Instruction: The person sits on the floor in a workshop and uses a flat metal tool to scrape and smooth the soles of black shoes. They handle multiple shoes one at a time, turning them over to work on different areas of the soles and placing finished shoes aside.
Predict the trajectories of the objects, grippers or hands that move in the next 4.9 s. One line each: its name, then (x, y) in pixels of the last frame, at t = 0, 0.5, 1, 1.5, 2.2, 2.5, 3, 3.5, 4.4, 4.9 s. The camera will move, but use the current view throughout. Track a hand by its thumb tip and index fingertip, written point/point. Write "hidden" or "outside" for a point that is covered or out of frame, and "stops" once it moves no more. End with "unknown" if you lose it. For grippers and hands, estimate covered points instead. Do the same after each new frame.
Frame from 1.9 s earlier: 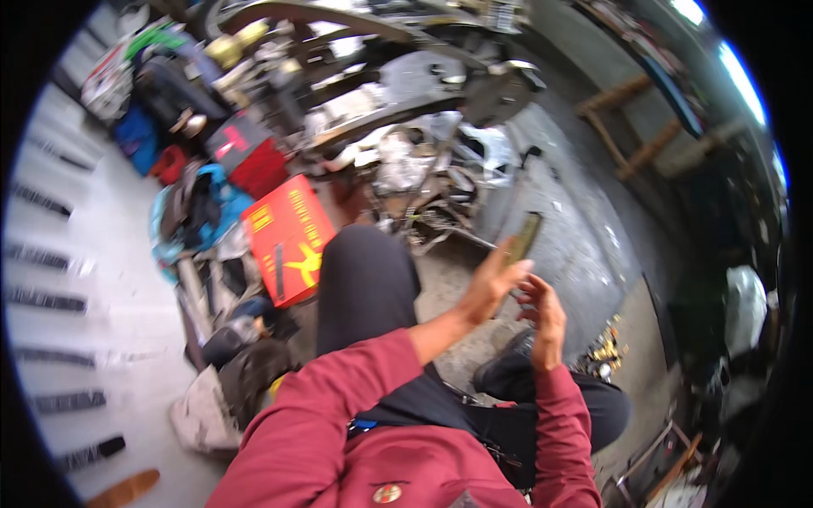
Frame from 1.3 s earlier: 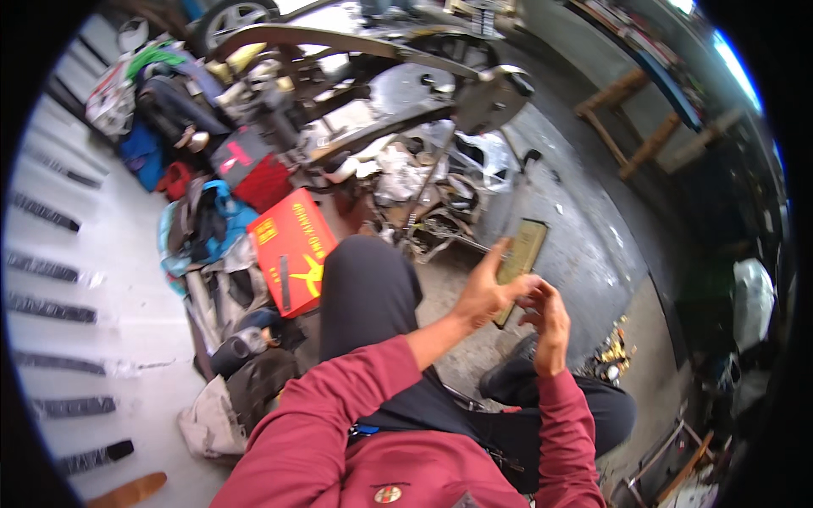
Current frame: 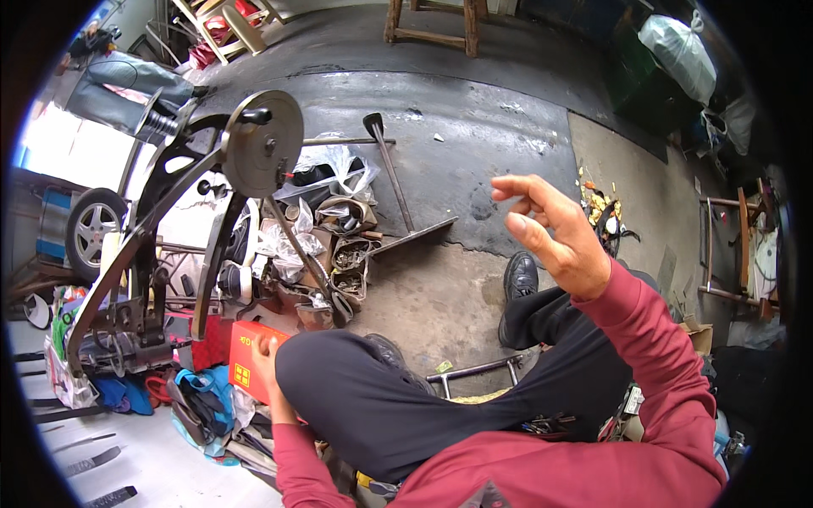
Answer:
iron shoe last stand: (395, 185) (391, 182) (390, 202) (431, 263) (481, 290) (481, 290) (492, 283) (487, 290) (482, 285) (482, 285)
left hand: (272, 336)/(262, 330) (386, 199)/(371, 202) (393, 182)/(393, 200) (485, 279)/(472, 288) (310, 378)/(311, 373) (408, 500)/(425, 502) outside/(478, 505) outside (402, 493)/(419, 494) (390, 462)/(406, 466)
right hand: (513, 222)/(501, 189) (513, 293)/(501, 247) (538, 283)/(544, 260) (535, 301)/(541, 271) (559, 282)/(547, 253) (551, 277)/(539, 253) (539, 257)/(532, 246) (538, 312)/(541, 314) (529, 447)/(527, 438) (552, 445)/(548, 435)

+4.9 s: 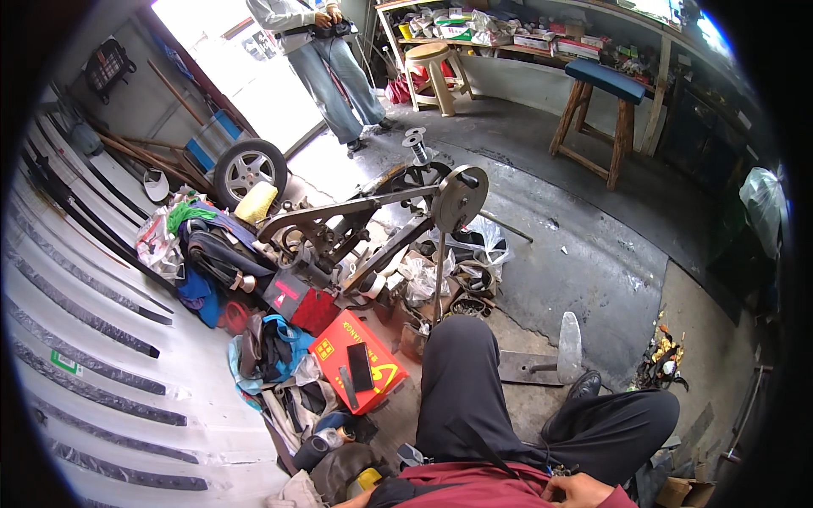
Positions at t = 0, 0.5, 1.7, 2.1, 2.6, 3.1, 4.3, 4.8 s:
translucent plastic bag: (478, 244) (478, 244) (478, 244) (478, 244) (478, 244) (507, 231) (475, 245) (475, 244)
left hand: (402, 473)/(409, 486) (386, 433)/(390, 439) (472, 306)/(473, 303) (492, 278)/(487, 264) (475, 244)/(475, 252) (514, 231)/(515, 222) (469, 220)/(464, 226) (475, 235)/(465, 232)
right hand: (544, 505)/(545, 495) outside/(549, 505) (611, 351)/(617, 321) (614, 337)/(618, 311) (612, 339)/(616, 311) (614, 344)/(618, 318) (622, 322)/(623, 299) (624, 315)/(621, 294)

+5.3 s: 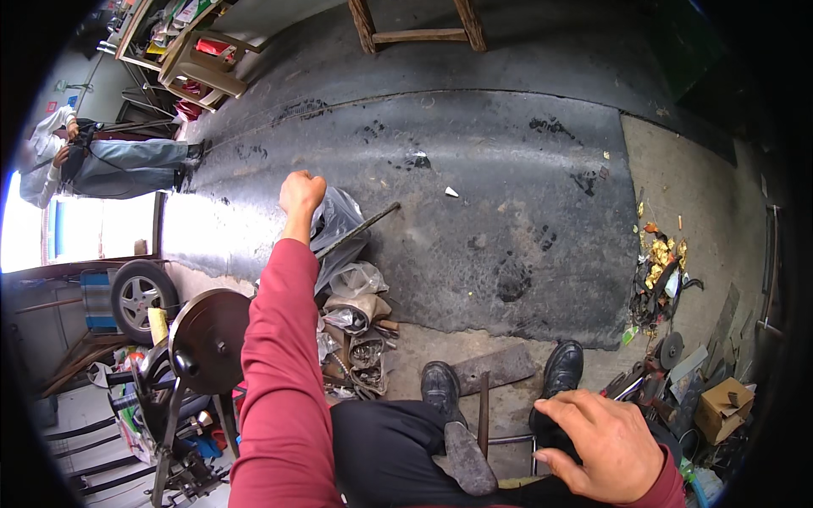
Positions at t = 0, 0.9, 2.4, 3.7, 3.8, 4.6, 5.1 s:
black heeled ankle boot: hidden hidden (306, 222) (243, 187) (240, 184) (471, 391) (458, 392)
left hand: (314, 184)/(312, 184) (336, 179)/(356, 195) (288, 188)/(296, 187) (216, 175)/(220, 193) (206, 168)/(214, 187) (445, 485)/(429, 483) (486, 477)/(480, 465)
right hand: (544, 452)/(541, 402) (539, 461)/(537, 411) (538, 486)/(535, 444) (542, 505)/(552, 468) (542, 503)/(553, 467) outside/(455, 474) (499, 487)/(504, 420)

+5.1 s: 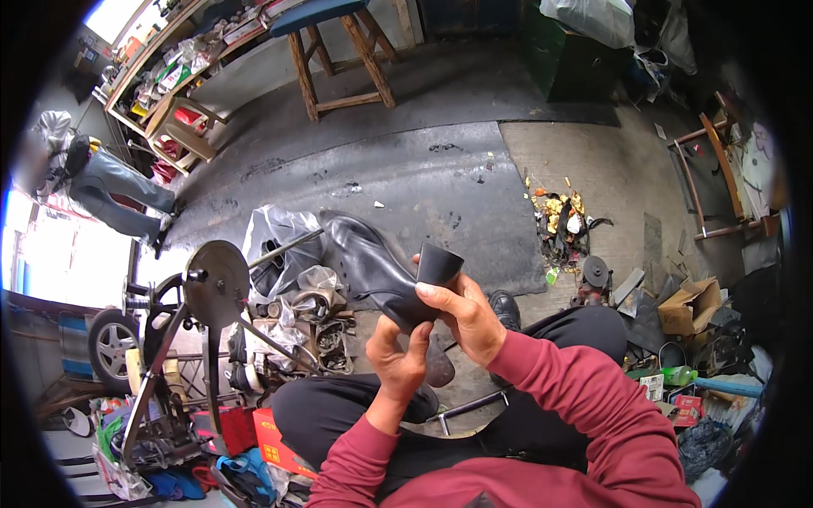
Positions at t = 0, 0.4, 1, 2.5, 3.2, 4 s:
black heeled ankle boot: (387, 271) (393, 257) (421, 266) (410, 298) (418, 296) (402, 301)
left hand: (425, 322)/(417, 312) (388, 301)/(395, 293) (399, 301)/(398, 303) (367, 337)/(385, 324) (402, 344)/(401, 317) (459, 353)/(399, 312)
right hand: (423, 287)/(417, 264) (402, 319)/(415, 275) (442, 263)/(438, 260) (430, 299)/(426, 284) (442, 362)/(442, 308) (452, 362)/(440, 300)

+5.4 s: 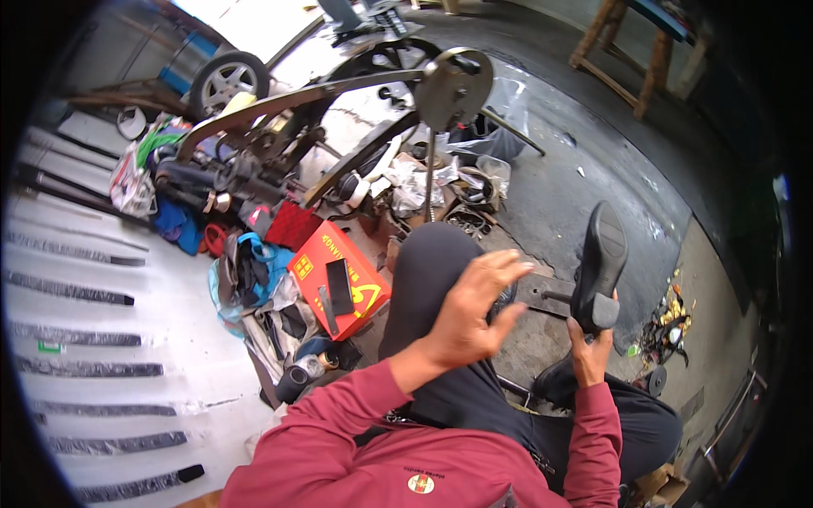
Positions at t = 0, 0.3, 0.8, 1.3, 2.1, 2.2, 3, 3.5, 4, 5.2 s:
black heeled ankle boot: (600, 269) (602, 266) (607, 272) (615, 275) (600, 268) (600, 268) (600, 268) (599, 265) (588, 258) (590, 252)
flat metal blade: (327, 310) (327, 310) (329, 309) (331, 309) (343, 261) (372, 236) (721, 332) (660, 322) (656, 309) (659, 294)
left hand: (518, 310)/(527, 269) (410, 314)/(407, 283) (342, 331)/(329, 330) (342, 330)/(331, 335) (353, 297)/(351, 306) (378, 285)/(372, 296) (586, 347)/(582, 299) (590, 329)/(574, 256) (585, 326)/(546, 259) (568, 363)/(558, 286)
right hand: (571, 322)/(609, 291) (581, 318)/(611, 292) (582, 324)/(595, 312) (591, 332)/(603, 320) (668, 326)/(681, 296) (661, 323)/(676, 291) (717, 312)/(707, 293) (663, 308)/(657, 288) (652, 299)/(643, 281) (654, 278)/(640, 260)

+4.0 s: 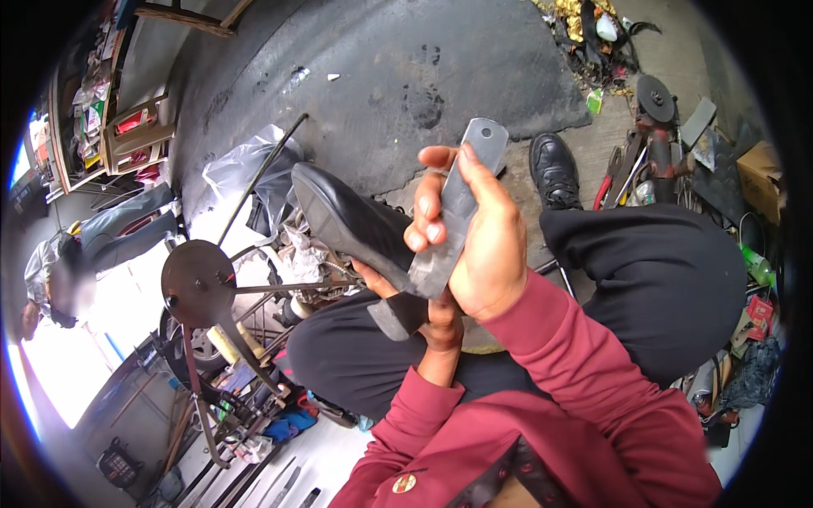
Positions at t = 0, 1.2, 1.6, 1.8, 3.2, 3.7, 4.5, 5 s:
black heeled ankle boot: (360, 239) (353, 231) (354, 229) (354, 228) (367, 228) (373, 224) (367, 224) (398, 213)
flat metal blade: (457, 207) (393, 246) (371, 266) (370, 268) (350, 267) (346, 273) (326, 302) (416, 286)
left hand: (441, 289)/(364, 258) (492, 303)/(398, 260) (492, 296)/(398, 255) (490, 292)/(397, 253) (471, 266)/(377, 245) (477, 262)/(376, 238) (474, 249)/(370, 235) (492, 259)/(400, 220)
right hand: (469, 145)/(424, 158) (399, 177)/(361, 193) (388, 185)/(354, 199) (388, 186)/(354, 199) (401, 160)/(371, 181) (426, 141)/(398, 174) (447, 123)/(441, 196) (476, 113)/(477, 170)

